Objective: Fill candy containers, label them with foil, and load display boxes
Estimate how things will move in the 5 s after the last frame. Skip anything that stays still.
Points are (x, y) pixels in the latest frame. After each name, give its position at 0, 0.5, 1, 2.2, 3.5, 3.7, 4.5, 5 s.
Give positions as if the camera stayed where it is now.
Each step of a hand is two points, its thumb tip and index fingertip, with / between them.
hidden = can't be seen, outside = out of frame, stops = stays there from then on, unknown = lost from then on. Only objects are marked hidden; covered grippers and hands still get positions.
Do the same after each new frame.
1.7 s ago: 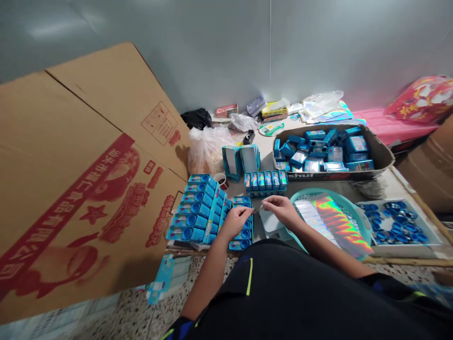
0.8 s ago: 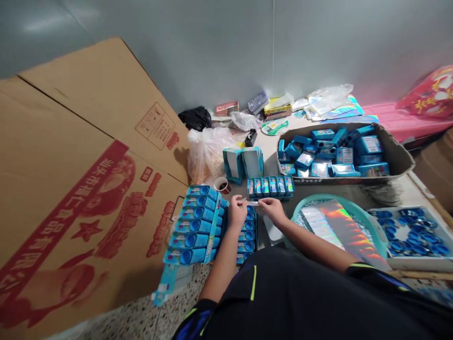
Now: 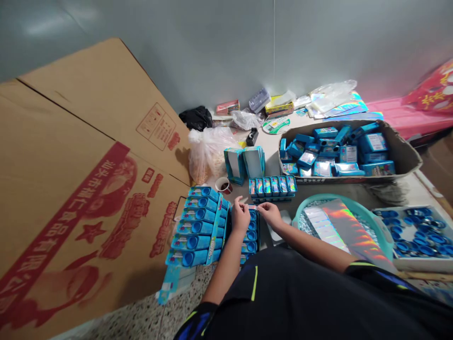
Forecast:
holographic foil label sheet: (343, 231) (343, 231) (343, 231) (335, 233) (272, 238) (248, 249) (286, 221) (301, 261)
left hand: (245, 205)/(242, 197) (244, 207)/(241, 198) (242, 207)/(245, 202) (245, 218)/(251, 215) unknown
right hand: (257, 207)/(258, 210) (255, 206)/(260, 204) (258, 211)/(261, 221) (346, 226)/(356, 226) (311, 283)/(297, 266) (303, 286)/(284, 272) (323, 244)/(314, 242) (316, 253)/(305, 246)

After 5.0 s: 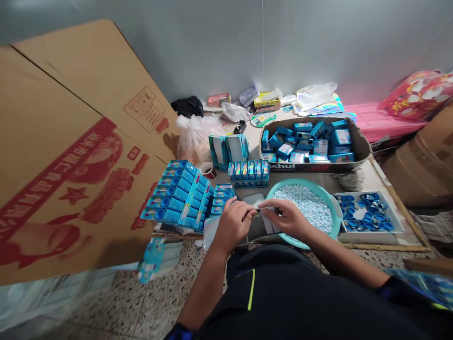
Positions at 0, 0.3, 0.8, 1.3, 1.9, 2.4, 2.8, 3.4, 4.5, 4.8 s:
holographic foil label sheet: (253, 221) (247, 221) (283, 238) (291, 246) (293, 214) (257, 218) (271, 220) (272, 225) (267, 216) (261, 217)
left hand: (254, 211)/(257, 210) (253, 216)/(260, 205) (289, 234)/(294, 222) (320, 242)/(305, 244) (299, 205)/(296, 200) (264, 214)/(263, 209) (271, 212)/(279, 204) (275, 220)/(276, 206) (266, 216)/(262, 204) (267, 214)/(267, 211)
right hand: (262, 211)/(257, 207) (262, 206)/(259, 207) (301, 232)/(299, 230) (327, 252)/(323, 247) (304, 196)/(300, 202) (272, 208)/(266, 212) (280, 208)/(276, 208) (277, 207)/(274, 210) (282, 201)/(279, 204) (273, 209)/(269, 210)

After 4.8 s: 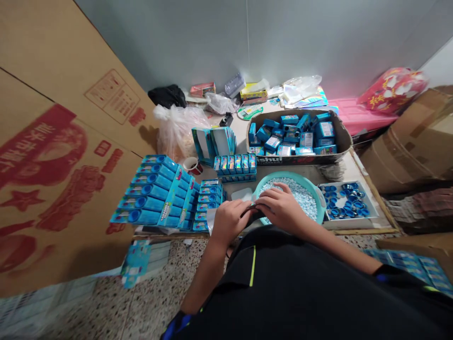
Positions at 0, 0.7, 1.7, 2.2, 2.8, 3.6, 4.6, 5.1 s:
holographic foil label sheet: (248, 213) (247, 215) (263, 199) (274, 208) (262, 211) (256, 217) (251, 228) (248, 232)
left hand: (254, 210)/(254, 207) (253, 214)/(254, 207) (243, 210)/(246, 201) (245, 209)/(250, 209) (240, 210)/(244, 203) (247, 213)/(250, 211) (252, 223)/(249, 217) (253, 222)/(252, 226)
right hand: (260, 204)/(256, 206) (260, 208)/(259, 203) (261, 203)/(250, 199) (258, 206)/(250, 203) (274, 204)/(273, 202) (261, 209)/(258, 213) (256, 216)/(256, 224) (257, 217)/(253, 221)

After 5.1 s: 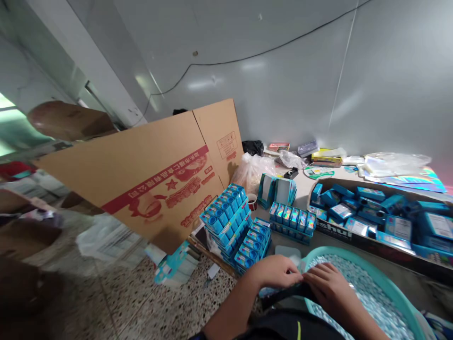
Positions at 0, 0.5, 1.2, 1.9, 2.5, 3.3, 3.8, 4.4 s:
holographic foil label sheet: (292, 291) (294, 285) (287, 289) (273, 276) (279, 271) (282, 272) (274, 220) (305, 275)
left hand: (302, 283)/(298, 288) (288, 274)/(289, 276) (285, 283)/(284, 283) (265, 271)/(269, 270) (276, 272)/(280, 266) (277, 271)/(279, 269) (303, 300)/(289, 261) (283, 261)/(282, 245)
right hand: (308, 280)/(301, 284) (303, 270)/(301, 275) (292, 277)/(291, 289) (287, 277)/(284, 275) (291, 273)/(289, 279) (294, 272)/(289, 275) (310, 264)/(305, 262) (297, 265)/(293, 260)

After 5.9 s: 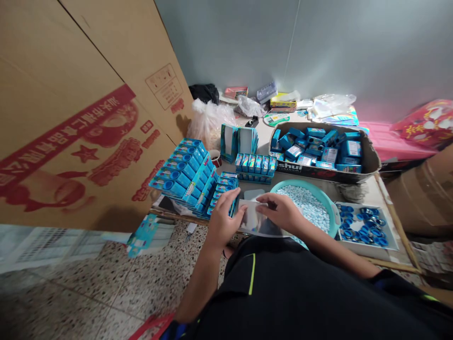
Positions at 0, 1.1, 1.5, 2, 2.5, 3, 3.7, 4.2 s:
holographic foil label sheet: (260, 218) (265, 217) (264, 217) (272, 213) (265, 215) (262, 216) (261, 210) (262, 212)
left hand: (245, 207)/(243, 193) (250, 211)/(261, 203) (252, 210)/(260, 203) (250, 205)/(253, 196) (274, 207)/(276, 204) (274, 206)/(277, 205) (276, 209)/(282, 199) (279, 216)/(283, 204)
right hand: (257, 207)/(255, 203) (265, 206)/(260, 213) (267, 205)/(260, 209) (288, 209)/(283, 210) unknown

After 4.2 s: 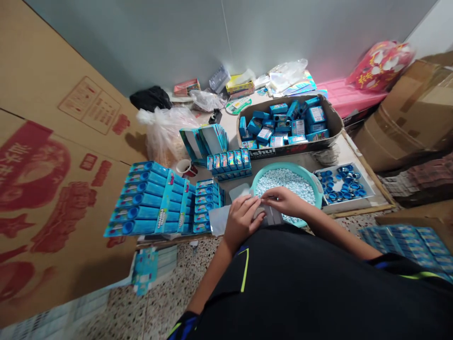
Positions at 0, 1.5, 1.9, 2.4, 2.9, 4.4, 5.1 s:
holographic foil label sheet: (246, 217) (259, 213) (266, 214) (265, 219) (266, 219) (253, 219) (254, 218)
left hand: (262, 214)/(263, 201) (269, 204)/(271, 198) (269, 205)/(276, 196) (264, 213)/(271, 206) (268, 214)/(270, 205) (267, 207)/(266, 206) (266, 209)/(271, 202)
right hand: (261, 201)/(261, 207) (272, 202)/(271, 206) (276, 205)/(274, 200) (272, 211)/(270, 204) (273, 209)/(269, 202) (270, 202)/(269, 209) (271, 203)/(270, 209)

